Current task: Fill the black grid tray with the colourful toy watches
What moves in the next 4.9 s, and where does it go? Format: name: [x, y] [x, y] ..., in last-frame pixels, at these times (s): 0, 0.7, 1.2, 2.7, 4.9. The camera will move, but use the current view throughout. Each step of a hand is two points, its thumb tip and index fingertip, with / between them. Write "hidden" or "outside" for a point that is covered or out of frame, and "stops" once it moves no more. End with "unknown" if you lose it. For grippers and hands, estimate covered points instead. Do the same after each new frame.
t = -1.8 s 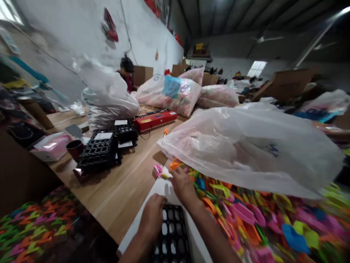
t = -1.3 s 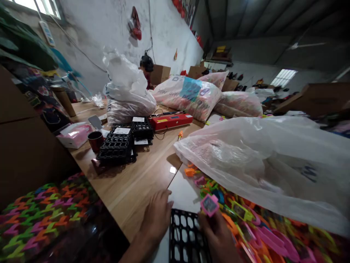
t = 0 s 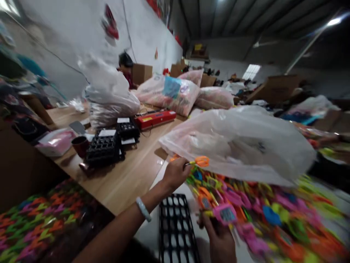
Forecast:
black grid tray: [177, 230] [177, 230] [177, 230] outside [200, 260]
pink toy watch: [225, 213] [181, 187] [168, 194] [169, 209] [177, 195]
orange toy watch: [201, 161] [176, 163] stops
orange toy watch: [206, 202] [206, 202] [206, 202] [204, 204] [188, 200]
left hand: [191, 167]/[191, 169] [164, 206]/[164, 197] [161, 209]/[163, 198] [169, 218]/[168, 216] [170, 230]/[159, 207]
right hand: [203, 216]/[201, 214] [171, 195]/[171, 193] [165, 199]/[164, 197] [184, 213]/[185, 218] [233, 241]/[225, 234]

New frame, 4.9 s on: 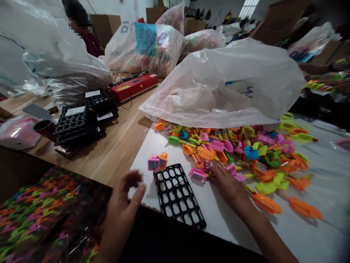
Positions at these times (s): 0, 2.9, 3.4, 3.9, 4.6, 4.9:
green toy watch: [174, 140] [186, 145] [184, 147] [189, 154] stops
right hand: [214, 176]/[207, 174] [174, 155]/[175, 152] [176, 158]/[171, 154] [197, 163]/[191, 159] [194, 157]/[194, 158] [189, 154]/[190, 155]

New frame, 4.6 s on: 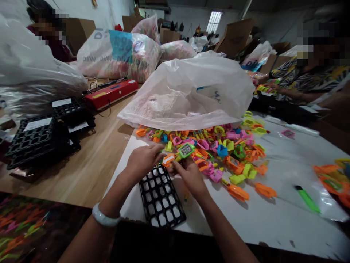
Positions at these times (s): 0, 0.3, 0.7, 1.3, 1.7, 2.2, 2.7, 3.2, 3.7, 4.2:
green toy watch: [186, 150] [185, 152] [166, 158] [162, 161] stops
orange toy watch: hidden hidden [199, 180] [199, 180] [200, 174] [161, 185] [154, 185] [142, 191] [142, 191] hidden
orange toy watch: hidden [199, 165] [199, 165] [199, 165] [199, 165] [199, 165] [199, 165] [199, 165] [177, 172] [183, 174]
left hand: [164, 155]/[163, 148] [161, 157]/[160, 150] [159, 159]/[159, 151] [159, 158]/[160, 148] [159, 170]/[158, 151] [156, 169]/[158, 154] [157, 168]/[159, 153] [162, 167]/[161, 158] [157, 160]/[154, 152] [162, 168]/[157, 154]
right hand: [174, 161]/[175, 160] [170, 158]/[171, 158] [163, 166]/[161, 162] [183, 191]/[188, 187] [194, 189]/[202, 188] [153, 192]/[151, 192] [155, 194]/[147, 192] [160, 183]/[155, 179] [187, 190]/[181, 186] [173, 185]/[172, 184]

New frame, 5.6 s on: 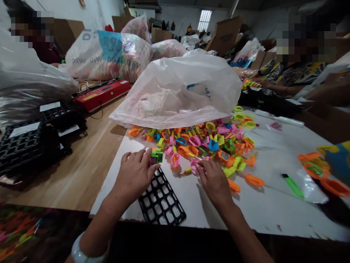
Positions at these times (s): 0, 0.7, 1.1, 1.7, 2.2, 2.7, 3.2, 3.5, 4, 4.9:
pink toy watch: [195, 167] [188, 168] [162, 168] [152, 180] [154, 179] [154, 179] hidden hidden hidden hidden
pink toy watch: [175, 160] [175, 160] [175, 160] [175, 160] [173, 152] [164, 175] [161, 177] [161, 177] [161, 177] hidden
orange toy watch: [184, 152] [184, 152] [184, 152] [184, 152] [184, 152] [184, 152] [185, 152] [180, 151] [167, 173] [165, 153]
orange toy watch: hidden hidden hidden hidden hidden hidden hidden hidden [187, 154] [153, 175]
left hand: [157, 165]/[150, 150] [157, 162]/[148, 148] [154, 160]/[150, 149] [157, 162]/[151, 150] [157, 162]/[151, 150] [157, 162]/[152, 150] [160, 165]/[157, 151] [164, 163]/[162, 148] [166, 166]/[164, 150] [167, 147]/[163, 137]
right hand: [195, 166]/[194, 165] [190, 175]/[193, 179] [155, 179]/[157, 175] [158, 179]/[153, 176] [176, 156]/[174, 156] [160, 178]/[158, 175] [174, 165]/[168, 161] [173, 163]/[176, 161] [164, 176]/[161, 175] [144, 184]/[147, 183]

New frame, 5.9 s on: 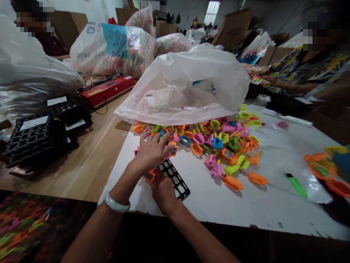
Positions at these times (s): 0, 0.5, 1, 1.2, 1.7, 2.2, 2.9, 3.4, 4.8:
orange toy watch: [197, 150] [197, 150] [177, 160] [176, 156] [181, 156] [157, 175] [160, 174] hidden hidden
blue toy watch: [185, 140] [185, 140] [185, 140] [185, 140] [185, 140] [185, 140] [178, 154] [181, 153] [168, 168]
left hand: [172, 145]/[169, 134] [168, 143]/[164, 132] [168, 150]/[164, 139] [168, 150]/[164, 138] [168, 150]/[164, 138] [164, 147]/[164, 138] [166, 150]/[162, 138] [169, 155]/[166, 140] [169, 153]/[166, 138]
right hand: [150, 177]/[147, 174] [201, 158]/[196, 150] [187, 158]/[179, 154] [185, 157]/[177, 154] [172, 166]/[173, 165] [156, 176]/[154, 173] [182, 150]/[174, 146] [173, 166]/[175, 162] [191, 163]/[185, 161]

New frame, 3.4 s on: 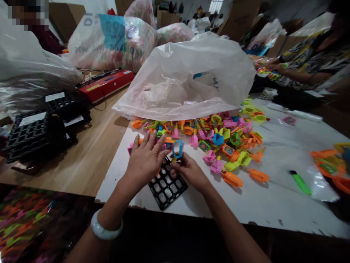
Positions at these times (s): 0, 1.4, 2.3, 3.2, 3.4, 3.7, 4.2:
blue toy watch: [178, 149] [164, 165] stops
pink toy watch: [194, 141] [194, 141] [175, 153] [170, 157] stops
pink toy watch: [209, 156] [209, 156] [209, 156] [209, 156] [209, 156] [204, 162] [193, 150]
right hand: [171, 163]/[173, 158] [190, 160]/[184, 158] [165, 161]/[167, 158] [207, 146]/[203, 146] [204, 148]/[198, 144] [211, 162]/[209, 163] [175, 160]/[177, 157]

